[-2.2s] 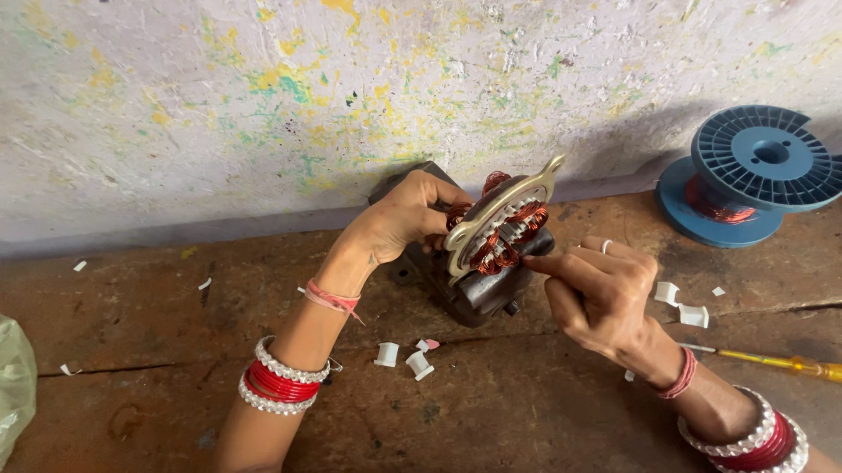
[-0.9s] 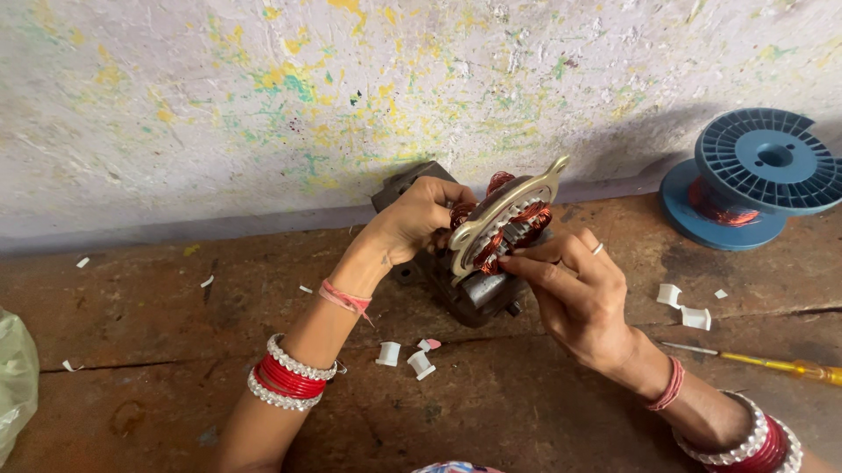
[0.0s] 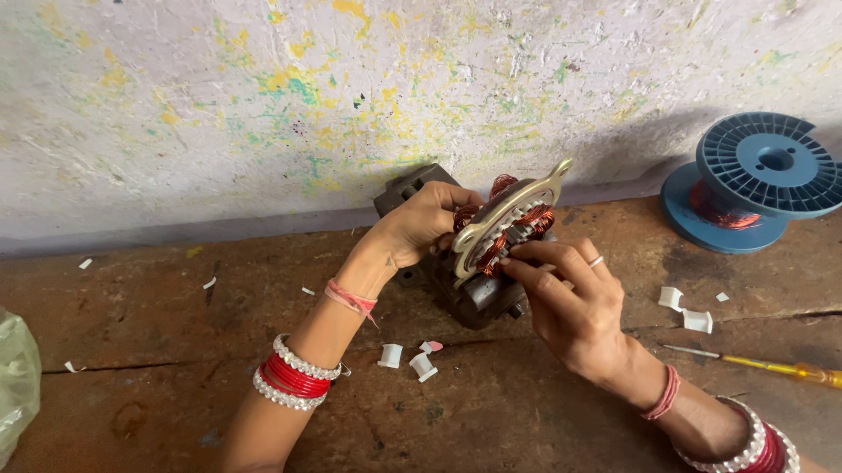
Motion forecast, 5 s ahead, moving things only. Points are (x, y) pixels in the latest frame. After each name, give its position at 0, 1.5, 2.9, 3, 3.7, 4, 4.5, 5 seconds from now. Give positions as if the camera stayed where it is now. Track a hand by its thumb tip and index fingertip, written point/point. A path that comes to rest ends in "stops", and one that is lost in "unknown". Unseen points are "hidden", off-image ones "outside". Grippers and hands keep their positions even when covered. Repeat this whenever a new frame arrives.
thin copper wire strand: hidden hidden hidden hidden hidden hidden (515, 253) (524, 276)
right hand: (529, 271)/(509, 258) (524, 252)/(517, 209) (538, 268)/(518, 256) (537, 269)/(516, 257) (529, 273)/(514, 256) (531, 280)/(512, 256) (538, 279)/(535, 264) (546, 309)/(557, 316)

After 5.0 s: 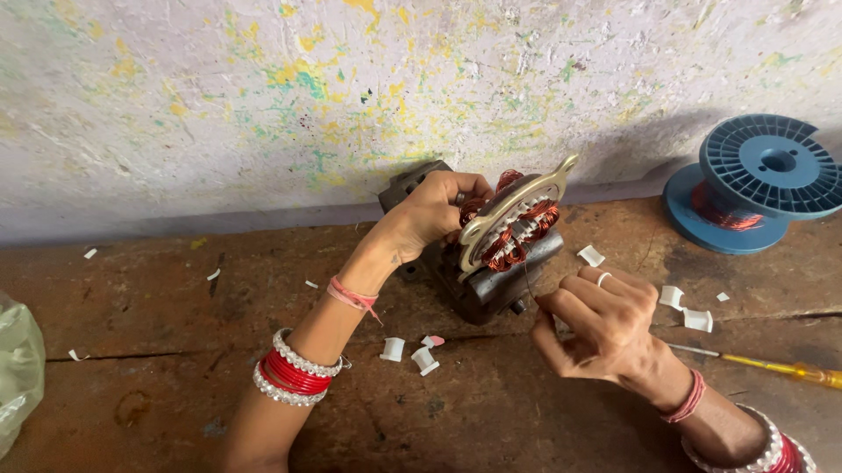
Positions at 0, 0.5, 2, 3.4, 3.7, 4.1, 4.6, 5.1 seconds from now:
thin copper wire strand: (526, 273) (522, 273) (547, 276) (527, 307) stops
right hand: (548, 307)/(558, 314) (543, 308)/(548, 311) (611, 344)/(585, 315) (530, 258)/(521, 247) (523, 263)/(519, 245) (521, 262)/(526, 249) (527, 256)/(562, 178) (522, 253)/(515, 206)

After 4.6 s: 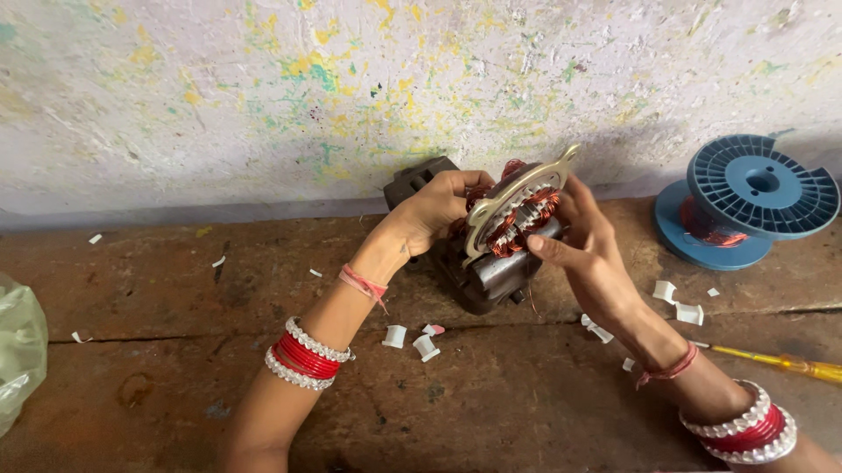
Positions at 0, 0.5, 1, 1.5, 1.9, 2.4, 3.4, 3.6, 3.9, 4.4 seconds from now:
thin copper wire strand: (531, 297) (532, 298) (533, 300) (534, 301) (535, 302) (535, 303) (534, 302) (535, 286) (536, 265) (534, 267)
right hand: (531, 245)/(565, 174) (526, 243)/(519, 200) (522, 245)/(523, 198) (530, 245)/(525, 200) (527, 245)/(523, 200) (526, 246)/(522, 200) (527, 245)/(525, 198) (545, 237)/(543, 200) (556, 294)/(560, 263) (572, 318)/(548, 285)

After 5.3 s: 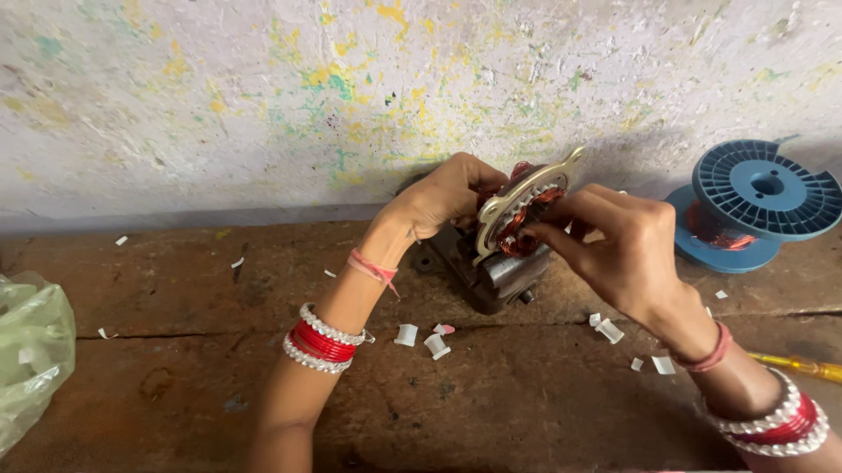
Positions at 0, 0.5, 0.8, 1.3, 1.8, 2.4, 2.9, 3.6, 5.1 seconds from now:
left hand: (489, 213)/(519, 198) (512, 219)/(525, 211) (509, 222)/(524, 209) (514, 221)/(521, 213) (509, 205)/(513, 201) (489, 218)/(510, 207) (493, 221)/(513, 205) (516, 209)/(529, 202) (499, 204)/(516, 188)
right hand: (538, 227)/(552, 218) (532, 217)/(558, 217) (569, 206)/(570, 207) (524, 248)/(526, 232) (535, 242)/(538, 232) (536, 246)/(536, 235) (546, 252)/(523, 232) (531, 246)/(533, 236) (534, 249)/(538, 238)

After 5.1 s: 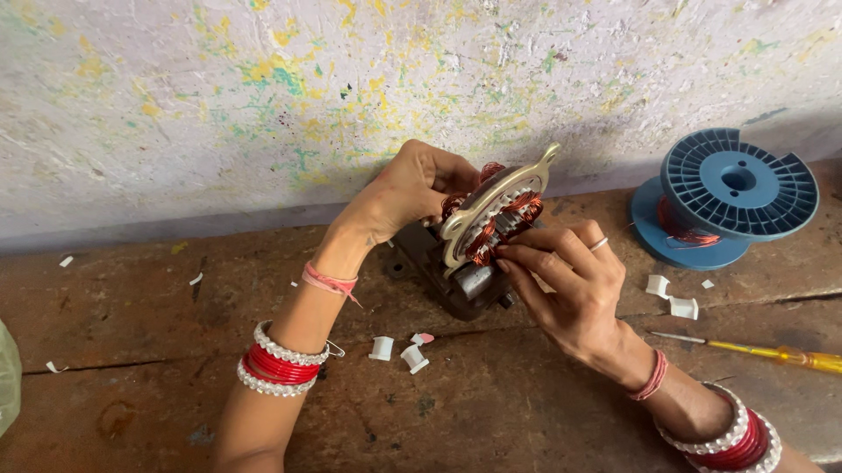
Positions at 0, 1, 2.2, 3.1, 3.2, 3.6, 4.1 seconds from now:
left hand: (468, 211)/(486, 192) (451, 220)/(467, 210) (459, 221)/(472, 213) (454, 222)/(472, 217) (447, 224)/(472, 214) (440, 219)/(462, 214) (439, 223)/(457, 218)
right hand: (506, 259)/(508, 249) (506, 259)/(508, 251) (507, 260)/(509, 249) (535, 258)/(505, 246) (536, 258)/(504, 247) (526, 258)/(514, 244) (519, 258)/(505, 249)

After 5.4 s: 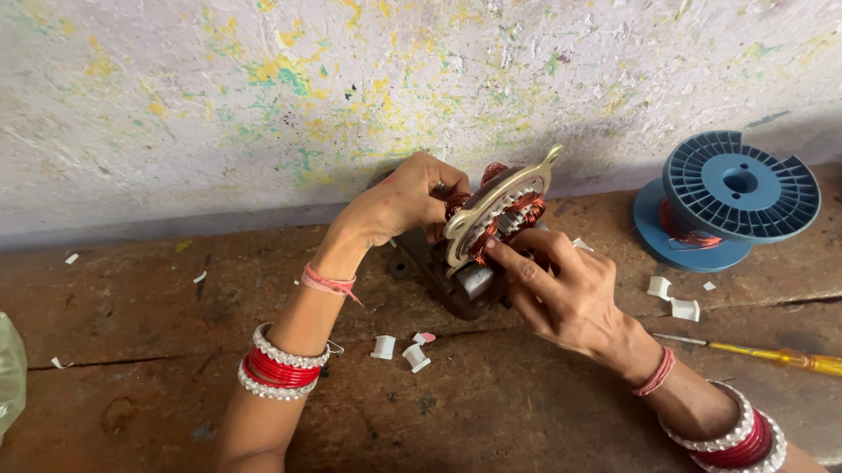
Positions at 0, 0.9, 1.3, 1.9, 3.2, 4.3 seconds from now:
thin copper wire strand: hidden hidden hidden hidden (538, 264) (512, 250)
left hand: (459, 221)/(458, 222) (459, 224)/(460, 219) (470, 226)/(497, 209) (472, 228)/(501, 206) (481, 226)/(492, 211) (484, 228)/(492, 214)
right hand: (514, 278)/(495, 241) (510, 268)/(498, 243) (513, 265)/(495, 246) (542, 268)/(498, 248) (545, 273)/(539, 245) (584, 237)/(581, 241)

